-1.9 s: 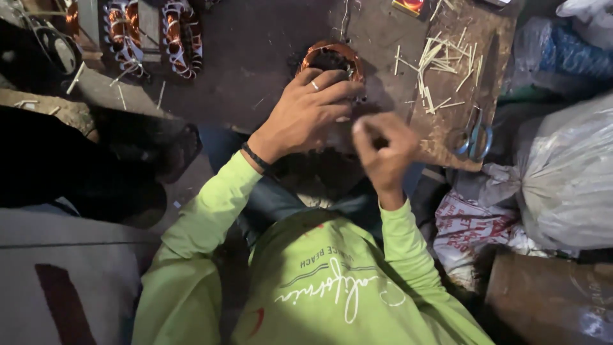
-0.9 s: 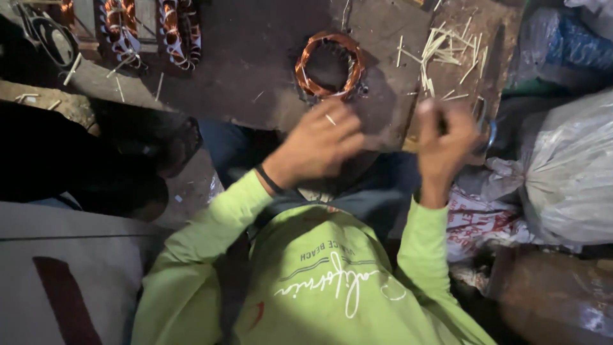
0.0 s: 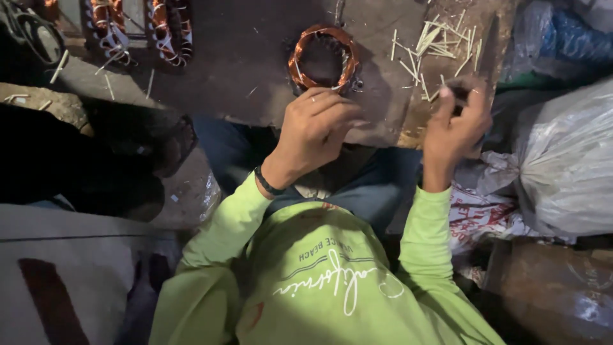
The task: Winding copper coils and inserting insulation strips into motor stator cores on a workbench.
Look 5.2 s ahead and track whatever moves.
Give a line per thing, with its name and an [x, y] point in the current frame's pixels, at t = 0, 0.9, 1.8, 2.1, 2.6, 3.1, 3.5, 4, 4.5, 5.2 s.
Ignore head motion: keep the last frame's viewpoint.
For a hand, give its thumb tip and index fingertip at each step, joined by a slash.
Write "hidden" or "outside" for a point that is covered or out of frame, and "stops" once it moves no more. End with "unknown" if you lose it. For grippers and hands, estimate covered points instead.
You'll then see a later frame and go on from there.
thin white insulation sleeve: [443, 83] [433, 133] [412, 131] [411, 131] [422, 129] [424, 130] [422, 131] [398, 129] [370, 120] [334, 107]
left hand: [350, 120]/[356, 112] [385, 132]/[390, 123] [389, 136]/[393, 99] [355, 128]/[358, 111] [368, 129]/[373, 117] [376, 128]/[375, 119] [373, 128]/[376, 118] [350, 126]/[353, 107] [367, 134]/[369, 108] [324, 139]/[341, 113]
right hand: [443, 86]/[456, 81] [430, 127]/[439, 126] [409, 125]/[413, 129] [405, 125]/[413, 127] [420, 124]/[424, 127] [421, 127]/[429, 129] [419, 127]/[426, 128] [394, 125]/[402, 122] [367, 123]/[374, 114] [354, 141]/[354, 127]

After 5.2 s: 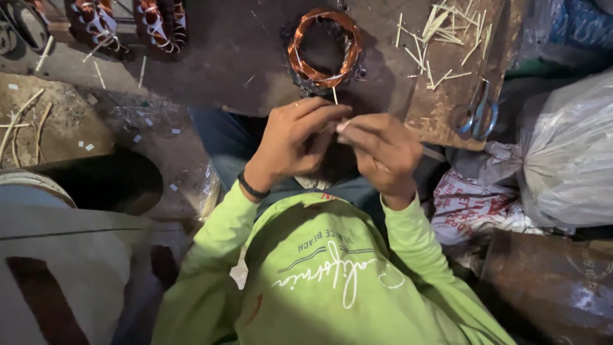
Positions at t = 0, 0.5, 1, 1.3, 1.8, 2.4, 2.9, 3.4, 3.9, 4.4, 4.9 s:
thin white insulation sleeve: [335, 97] [333, 92] [333, 92] [336, 94] [316, 87] stops
thin white insulation sleeve: hidden hidden hidden hidden hidden hidden [457, 109] [449, 133] [440, 132] stops
left hand: [325, 130]/[342, 103] [327, 108]/[340, 109] [320, 101]/[338, 114] [334, 105]/[330, 99] [290, 110]/[262, 53] [366, 111]/[378, 100] [378, 121]/[389, 106] [390, 131]/[399, 118] [386, 132]/[400, 119] [395, 133]/[402, 120] [392, 134]/[401, 119]
right hand: [356, 132]/[355, 117] [356, 113]/[358, 106] [344, 115]/[348, 103] [365, 111]/[373, 93] [369, 105]/[381, 82] [425, 62]/[434, 52] [456, 107]/[456, 100] [448, 124]/[457, 125] [437, 121]/[450, 120] [444, 123]/[455, 123] [441, 127]/[449, 131]

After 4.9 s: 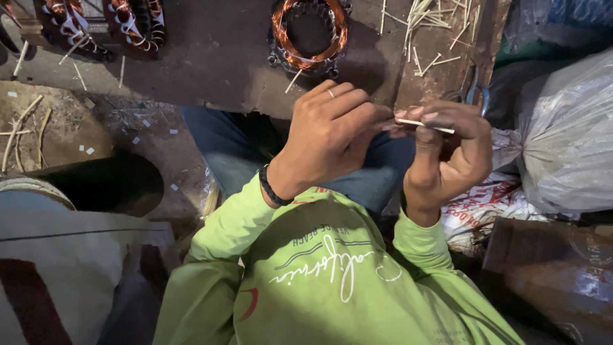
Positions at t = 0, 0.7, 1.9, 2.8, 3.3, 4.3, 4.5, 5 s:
ring-shaped stator with copper coils: [308, 31] [308, 31] [308, 31] [308, 31] [308, 31] [307, 43] [306, 34] [306, 34]
thin white insulation sleeve: [425, 126] [414, 120] [434, 104] [411, 107] [366, 102] [304, 96] stops
left hand: [377, 128]/[383, 112] [383, 124]/[396, 97] [396, 136]/[404, 77] [364, 110]/[366, 85] [370, 139]/[383, 119] [228, 71]/[238, 30] [332, 71]/[359, 27] [139, 52]/[147, 46]
right hand: [424, 119]/[432, 122] [408, 115]/[422, 115] [409, 105]/[410, 106] [411, 103]/[418, 101] [367, 126]/[373, 113] [333, 84]/[353, 59] [377, 96]/[381, 86] [354, 113]/[361, 98]

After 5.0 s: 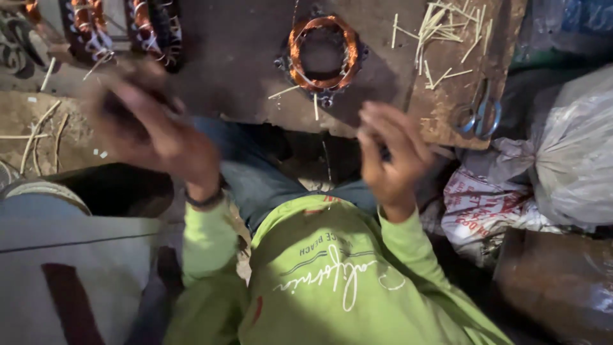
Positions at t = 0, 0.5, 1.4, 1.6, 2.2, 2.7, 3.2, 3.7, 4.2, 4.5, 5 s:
ring-shaped stator with copper coils: [323, 54] [323, 54] [318, 58] [317, 60] [314, 55] [309, 56] stops
left hand: [158, 71]/[166, 64] [311, 136]/[314, 143] [341, 105]/[364, 89] [340, 109]/[364, 91] [344, 114]/[360, 94] [334, 116]/[343, 106] [343, 115]/[354, 99] [346, 114]/[352, 102] [343, 115]/[348, 105] [345, 118]/[346, 105] [336, 117]/[352, 107]
right hand: [362, 128]/[369, 114] [352, 147]/[353, 135] [395, 115]/[389, 116] [392, 114]/[388, 116] [360, 114]/[377, 111] [370, 111]/[376, 103] [357, 124]/[357, 118] [370, 113]/[374, 108] [370, 121]/[378, 124] [363, 121]/[370, 123] [373, 112]/[376, 106]

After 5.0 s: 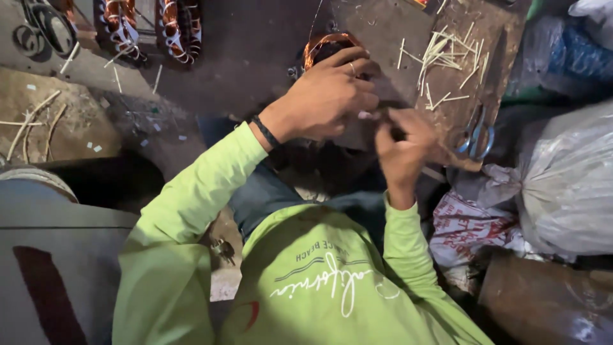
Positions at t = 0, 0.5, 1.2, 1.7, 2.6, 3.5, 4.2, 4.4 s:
ring-shaped stator with copper coils: [333, 61] [340, 58] [338, 58] [340, 62] [346, 59] [347, 66] [341, 62] [341, 61]
left hand: [349, 120]/[365, 112] [354, 122]/[369, 104] [351, 114]/[360, 103] [351, 121]/[360, 107] [365, 146]/[368, 125] [310, 111]/[330, 95] [332, 114]/[344, 90] [331, 112]/[340, 90]
right hand: [384, 120]/[387, 114] [395, 131]/[410, 111] [371, 124]/[380, 121] [372, 129]/[386, 132] [523, 110]/[526, 105] [354, 121]/[356, 105] [361, 118]/[364, 105] [355, 111]/[355, 100]

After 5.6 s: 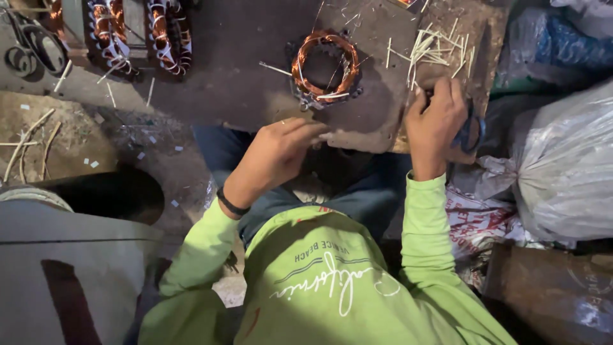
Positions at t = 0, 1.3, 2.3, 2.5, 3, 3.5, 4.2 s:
thin white insulation sleeve: hidden [454, 135] [404, 134] [389, 137] [335, 114] [335, 114] hidden
left hand: [304, 149]/[326, 126] [392, 141]/[399, 132] [360, 137]/[360, 121] [378, 146]/[375, 111] [358, 212]/[364, 196] [260, 118]/[258, 112] [347, 124]/[385, 91]
right hand: [420, 92]/[429, 89] [448, 127]/[461, 127] [403, 125]/[410, 129] [387, 129]/[393, 130] [355, 110]/[360, 101] [511, 166]/[510, 156] [399, 116]/[401, 111]

